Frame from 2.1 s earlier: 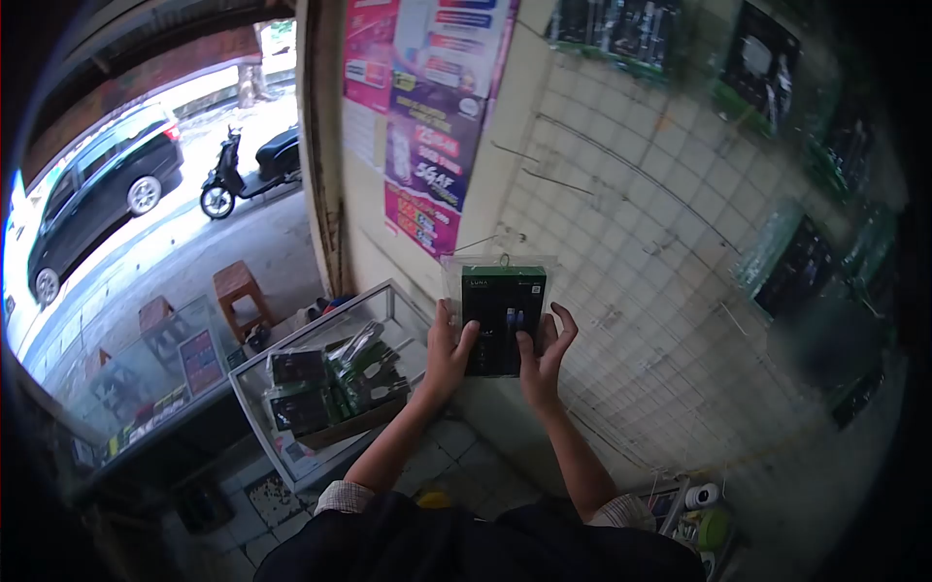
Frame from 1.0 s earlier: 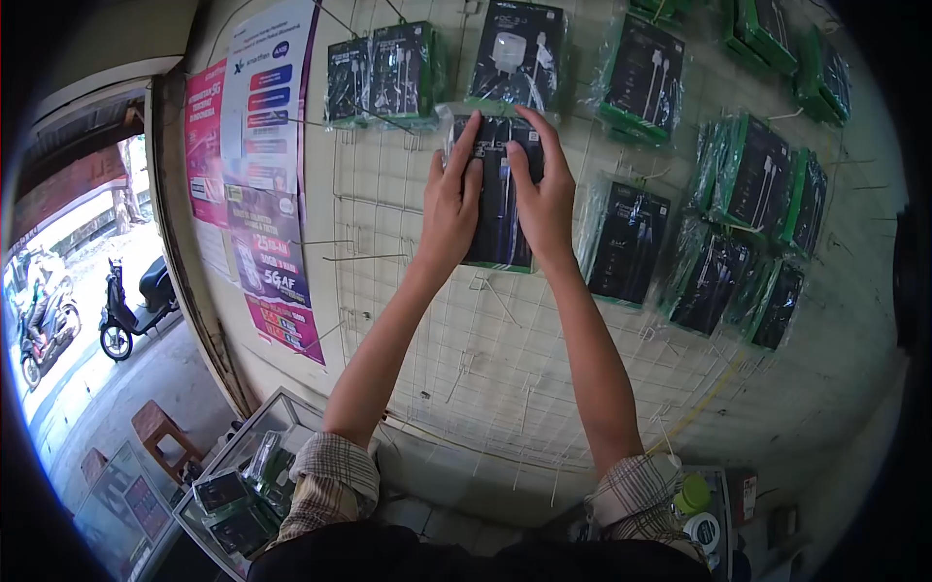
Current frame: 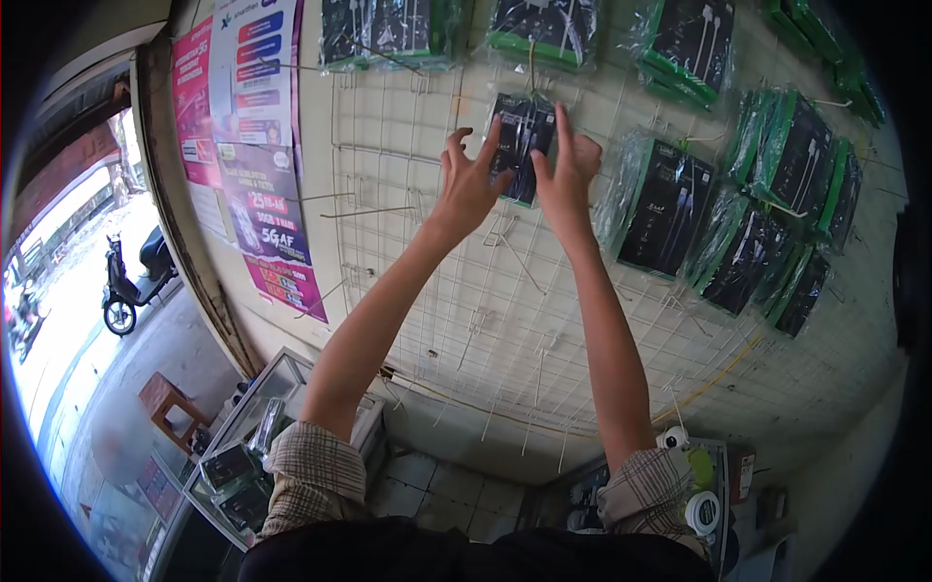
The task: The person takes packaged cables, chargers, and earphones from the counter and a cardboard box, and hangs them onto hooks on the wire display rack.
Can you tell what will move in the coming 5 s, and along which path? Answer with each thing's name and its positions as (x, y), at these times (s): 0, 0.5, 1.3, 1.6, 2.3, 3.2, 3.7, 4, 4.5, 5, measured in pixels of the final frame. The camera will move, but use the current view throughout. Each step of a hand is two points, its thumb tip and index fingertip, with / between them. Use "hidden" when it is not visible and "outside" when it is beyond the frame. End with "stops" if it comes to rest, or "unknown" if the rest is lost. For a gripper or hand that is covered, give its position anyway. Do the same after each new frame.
black and green cable package: (245, 505) (245, 505) (245, 505) (247, 505) (217, 460) (512, 190) (521, 147) (527, 149) stops
left hand: (504, 179)/(497, 123) (333, 529)/(331, 523) (260, 543)/(247, 548) (246, 523)/(234, 529) (208, 449)/(179, 434) (487, 188)/(470, 122) (505, 140)/(496, 92) (513, 158)/(514, 116) (463, 257)/(457, 209) outside
right hand: (536, 159)/(554, 116) (435, 520)/(431, 518) (278, 497)/(273, 483) (267, 501)/(270, 485) (242, 431)/(247, 387) (529, 189)/(545, 147) (534, 139)/(548, 107) (531, 152)/(550, 117) (491, 274)/(507, 224) (503, 520)/(499, 522)

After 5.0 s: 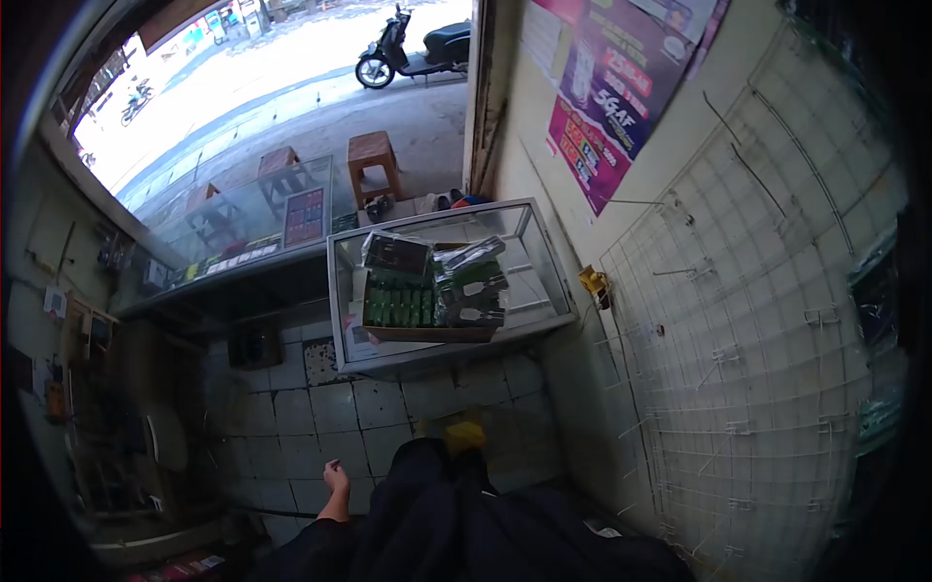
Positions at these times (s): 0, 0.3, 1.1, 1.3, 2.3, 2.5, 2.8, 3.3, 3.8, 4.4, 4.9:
black and green cable package: (396, 256) (396, 256) (392, 260) (385, 272) (574, 311) (665, 368) (754, 407) hidden hidden hidden hidden
left hand: (336, 464)/(336, 459) (353, 466)/(354, 462) (400, 279)/(389, 281) (390, 289)/(379, 291) (531, 336)/(534, 294) (638, 372)/(635, 297) (748, 414)/(770, 334) unknown
right hand: (540, 495)/(535, 491) (539, 442)/(541, 439) (412, 263)/(414, 243) (406, 275)/(405, 260) (593, 337)/(641, 297) (695, 387)/(729, 361) (776, 442)/(808, 423) unknown

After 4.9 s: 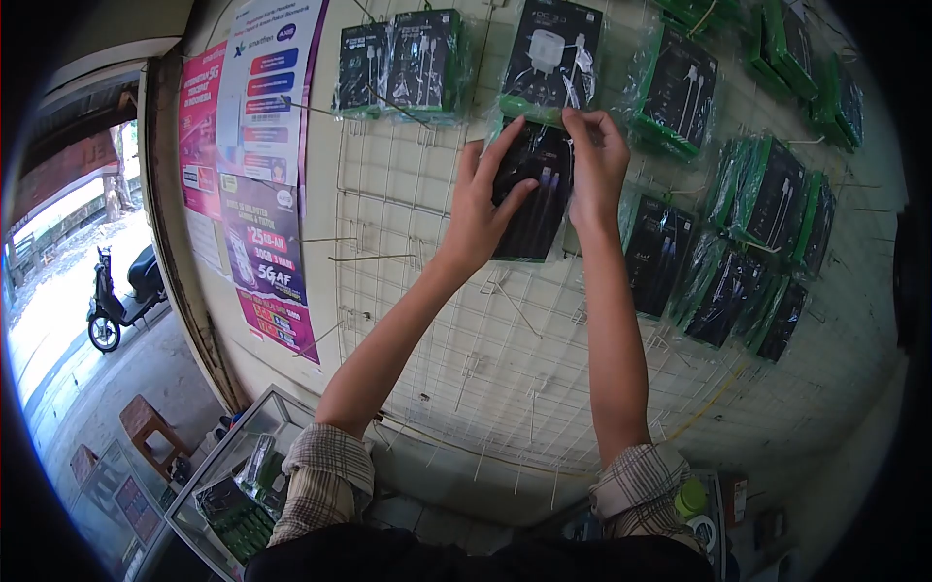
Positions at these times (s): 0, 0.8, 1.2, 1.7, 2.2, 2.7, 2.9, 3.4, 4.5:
black and green cable package: (533, 189) (527, 186) (522, 189) (516, 197) (516, 214) stops
left hand: (530, 186)/(514, 122) (528, 177)/(507, 116) (532, 173)/(516, 111) (525, 199)/(519, 149) (429, 336)/(419, 295) outside outside (213, 521)/(201, 520) (212, 514)/(193, 503)
right hand: (568, 110)/(566, 123) (554, 110)/(559, 108) (545, 113)/(550, 110) (533, 179)/(540, 148) (498, 348)/(482, 324) (457, 555)/(457, 556) (403, 545)/(401, 545) (239, 515)/(205, 481) (218, 505)/(191, 458)

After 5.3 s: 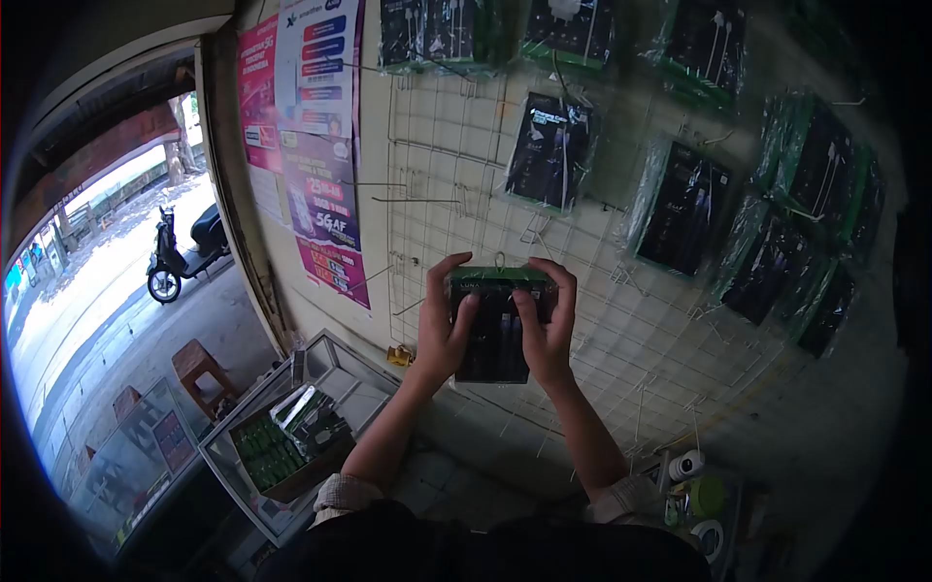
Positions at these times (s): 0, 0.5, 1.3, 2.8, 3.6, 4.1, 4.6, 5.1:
black and green cable package: (495, 323) (541, 146) (551, 150) hidden hidden (550, 148) stops
slim charger package: (304, 413) (304, 413) (304, 413) (304, 413) (293, 410) (317, 361) (411, 353) (439, 357)
left hand: (475, 292)/(461, 253) (514, 83)/(501, 68) (554, 129)/(551, 91) (297, 461)/(289, 454) (277, 424)/(262, 423) (325, 378)/(289, 348) (417, 367)/(394, 332) (435, 337)/(383, 295)
right hand: (517, 290)/(532, 260) (573, 85)/(573, 62) (566, 118)/(566, 91) (351, 413)/(350, 406) (316, 396)/(320, 383) (358, 362)/(365, 345) (433, 337)/(434, 332) (464, 314)/(467, 309)

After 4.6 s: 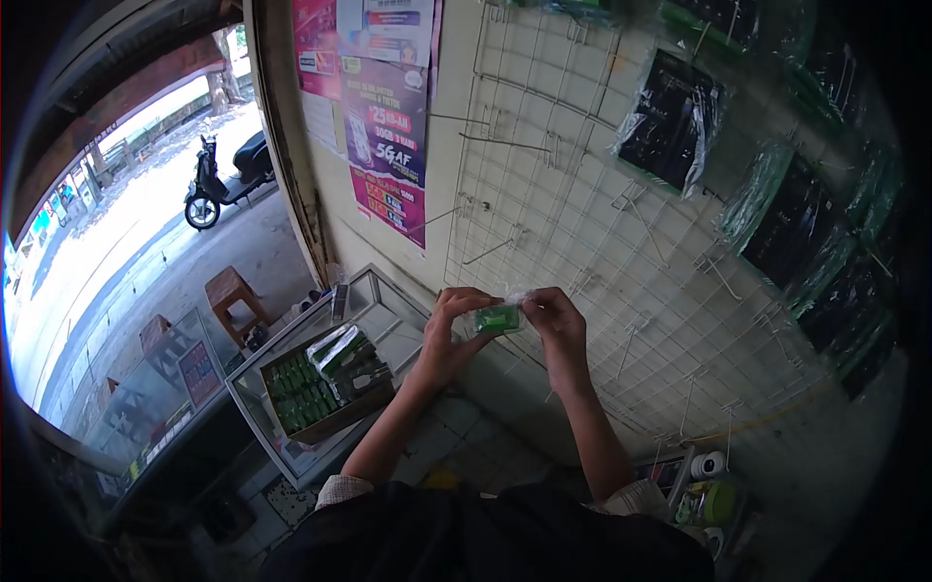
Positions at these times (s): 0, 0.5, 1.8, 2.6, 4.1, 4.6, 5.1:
slim charger package: (495, 319) (530, 330) (522, 183) (528, 42) (529, 60) (560, 80) (552, 85)
left hand: (496, 333)/(482, 295) (534, 309)/(477, 251) (521, 77)/(513, 70) outside outside (556, 23)/(540, 12) (548, 69)/(535, 32)
right hand: (525, 305)/(524, 298) (568, 286)/(571, 281) (553, 80)/(558, 83) outside outside (578, 34)/(570, 18) (567, 68)/(567, 36)

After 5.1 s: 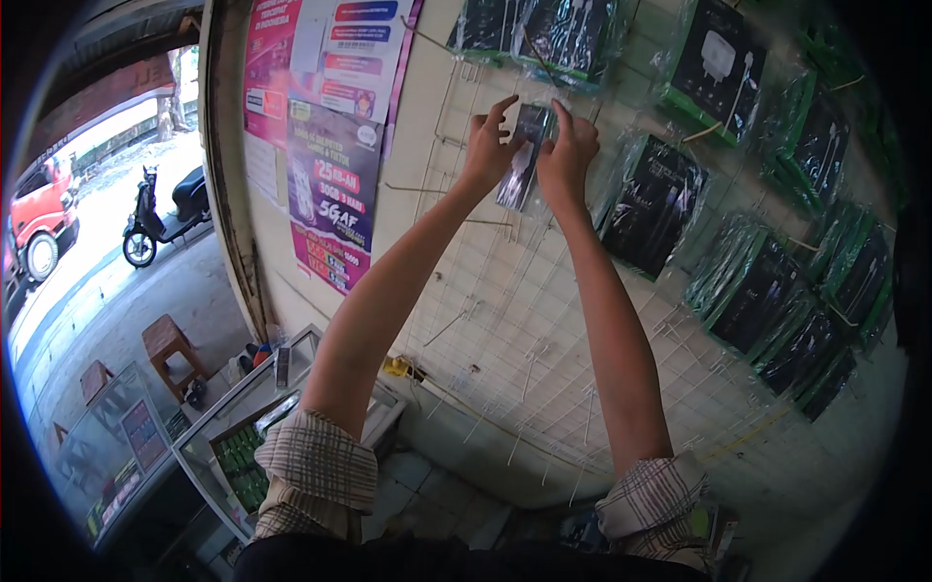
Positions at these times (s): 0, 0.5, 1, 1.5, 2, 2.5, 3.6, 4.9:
slim charger package: hidden (318, 456) (318, 456) (321, 457) (314, 461) (397, 428) (489, 414) (490, 260)
left hand: (524, 141)/(515, 99) (324, 503)/(321, 496) outside (305, 473)/(289, 464) (296, 474)/(276, 464) (397, 438)/(361, 405) (484, 374)/(482, 364) (512, 156)/(491, 142)
right hand: (545, 143)/(551, 107) (411, 508)/(401, 503) (435, 503)/(433, 502) (339, 442)/(349, 432) (347, 460)/(348, 452) (433, 440)/(437, 419) (521, 371)/(527, 360) (528, 156)/(527, 152)

